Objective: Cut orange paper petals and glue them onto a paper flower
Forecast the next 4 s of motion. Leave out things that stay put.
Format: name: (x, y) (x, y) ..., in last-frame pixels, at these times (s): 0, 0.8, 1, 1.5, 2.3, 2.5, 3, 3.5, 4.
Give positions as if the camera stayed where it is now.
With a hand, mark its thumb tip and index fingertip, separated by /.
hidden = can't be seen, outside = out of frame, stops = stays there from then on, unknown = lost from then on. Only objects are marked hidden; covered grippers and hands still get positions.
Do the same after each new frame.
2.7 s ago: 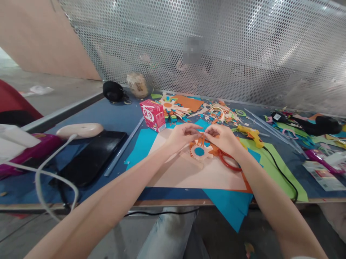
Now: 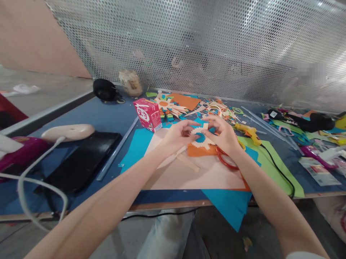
cream paper flower with blue center: (201, 137) (200, 137) (201, 140) (202, 140) (199, 137) (199, 138) (197, 132) (194, 131) (198, 127)
left hand: (201, 138)/(200, 127) (200, 136)/(199, 129) (201, 138)/(200, 131) (200, 138)/(200, 129) (199, 136)/(199, 129) (197, 136)/(198, 129) (195, 133)/(192, 126) (197, 129)/(191, 130) (195, 124)/(192, 126)
right hand: (203, 131)/(203, 123) (202, 130)/(206, 121) (203, 130)/(205, 123) (204, 132)/(202, 128) (204, 130)/(204, 128) (206, 131)/(204, 128) (215, 125)/(212, 123) (209, 126)/(208, 127) (204, 130)/(207, 135)

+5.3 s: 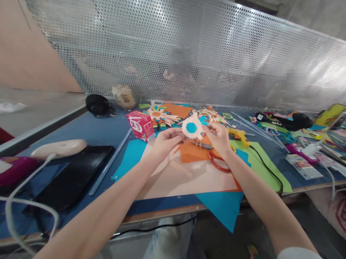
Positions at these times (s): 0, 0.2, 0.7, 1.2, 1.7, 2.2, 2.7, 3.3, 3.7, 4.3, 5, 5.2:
cream paper flower with blue center: (192, 127) (192, 126) (189, 129) (189, 134) (190, 135) (189, 135) (190, 133) (190, 135) (192, 135) (189, 133) (188, 136) (187, 136)
left hand: (188, 136)/(186, 133) (189, 135)/(185, 130) (188, 134)/(181, 128) (189, 137)/(185, 128) (190, 138)/(185, 130) (184, 139)/(182, 125) (189, 138)/(187, 131) (191, 139)/(184, 132) (190, 135)/(185, 131) (186, 132)/(182, 130) stops
right hand: (202, 126)/(204, 134) (203, 125)/(205, 133) (197, 132)/(204, 137) (192, 136)/(196, 136) (192, 137)/(196, 135) (196, 139)/(193, 140) (192, 137)/(195, 132) (194, 135)/(198, 128) (194, 134)/(197, 128) (196, 132)/(199, 133) (194, 135)/(199, 136) (194, 135)/(199, 136)

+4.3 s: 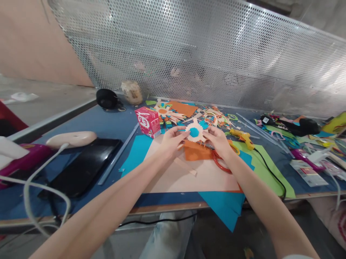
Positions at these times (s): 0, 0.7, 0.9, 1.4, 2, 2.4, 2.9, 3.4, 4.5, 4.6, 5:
cream paper flower with blue center: (195, 132) (193, 135) (192, 135) (194, 135) (192, 135) (194, 134) (189, 127) (191, 129) (187, 124) stops
yellow hot glue gun: (243, 137) (243, 137) (243, 137) (243, 137) (240, 135) (239, 134) (240, 115) (234, 113) (220, 123) stops
left hand: (192, 131)/(187, 129) (191, 131)/(187, 127) (192, 131)/(188, 128) (193, 133)/(189, 128) (190, 135)/(187, 129) (190, 134)/(188, 133) (184, 131)/(191, 130) (184, 130)/(189, 130) (185, 129)/(182, 137) stops
right hand: (201, 132)/(204, 133) (199, 134)/(204, 136) (199, 135)/(204, 136) (201, 133)/(206, 135) (228, 129)/(236, 127) (236, 137)/(246, 135) (241, 117)/(240, 118) (226, 122)/(241, 117) (221, 128)/(226, 123) (221, 129)/(226, 124) (223, 128)/(228, 121)

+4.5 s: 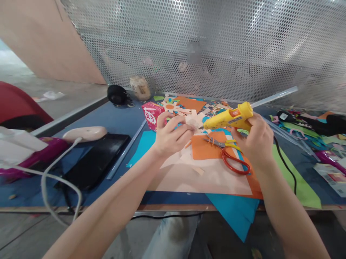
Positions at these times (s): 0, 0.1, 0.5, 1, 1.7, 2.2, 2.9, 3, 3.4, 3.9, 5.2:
cream paper flower with blue center: (195, 120) (194, 120) (194, 121) (194, 121) (195, 121) (198, 123) (201, 128) (202, 128) (204, 130) (210, 132) (208, 131)
yellow hot glue gun: (232, 119) (232, 119) (233, 119) (234, 118) (248, 109) (259, 133) (261, 135) stops
orange paper loop petal: (211, 141) (211, 141) (211, 141) (211, 141) (211, 141) (211, 141) (211, 141) (214, 139) (228, 122) (222, 135) (215, 138)
left hand: (193, 125)/(190, 134) (192, 125)/(189, 134) (192, 125)/(190, 134) (191, 124)/(188, 133) (191, 124)/(188, 132) (192, 125)/(191, 132) (194, 130)/(195, 134) (195, 131)/(195, 135) (198, 133)/(197, 140) (202, 137)/(202, 141) (201, 140)/(201, 144)
right hand: (233, 125)/(240, 120) (232, 126)/(240, 120) (235, 125)/(242, 117) (237, 123)/(241, 120) (238, 119)/(255, 113) (253, 129)/(257, 129) (213, 140)/(210, 136) (213, 140)/(209, 136) (231, 122)/(233, 119) (226, 137)/(225, 133) (228, 150)/(220, 146)

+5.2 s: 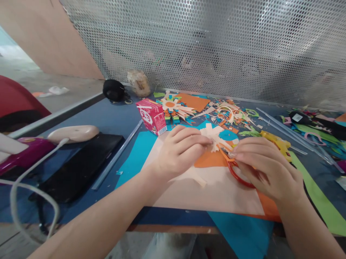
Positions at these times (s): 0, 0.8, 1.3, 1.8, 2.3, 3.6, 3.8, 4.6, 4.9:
cream paper flower with blue center: (213, 136) (214, 137) (217, 142) (219, 145) (216, 142) stops
orange paper loop petal: (225, 150) (217, 149) (230, 147) (227, 145) (222, 150) (217, 157) (218, 158) (220, 161) (220, 161)
left hand: (205, 146)/(204, 153) (204, 144)/(207, 149) (207, 148)/(208, 153) (211, 151)/(211, 155) (207, 148)/(207, 151) (206, 155)/(210, 158) (205, 158)/(211, 158) (206, 160)/(217, 156) (206, 159)/(217, 157)
right hand: (238, 162)/(230, 160) (235, 159)/(228, 157) (241, 145)/(239, 143) (240, 146)/(235, 150) (236, 154)/(230, 156) (239, 170)/(229, 175) stops

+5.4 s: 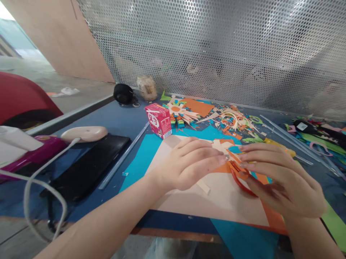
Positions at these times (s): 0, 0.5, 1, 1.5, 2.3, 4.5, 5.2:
cream paper flower with blue center: (223, 148) (226, 149) (225, 148) (225, 153) (233, 205) (242, 202) (229, 167)
orange paper loop petal: (236, 165) (241, 165) (224, 135) (223, 132) (228, 234) (239, 233) (221, 146)
left hand: (212, 162)/(224, 162) (210, 162)/(229, 160) (219, 154)/(208, 130) (189, 116)/(178, 111) unknown
right hand: (244, 169)/(241, 172) (285, 192)/(262, 144) (222, 154)/(223, 148) (229, 156)/(232, 150) (248, 191)/(237, 198) (262, 198)/(240, 187) (232, 170)/(235, 169)

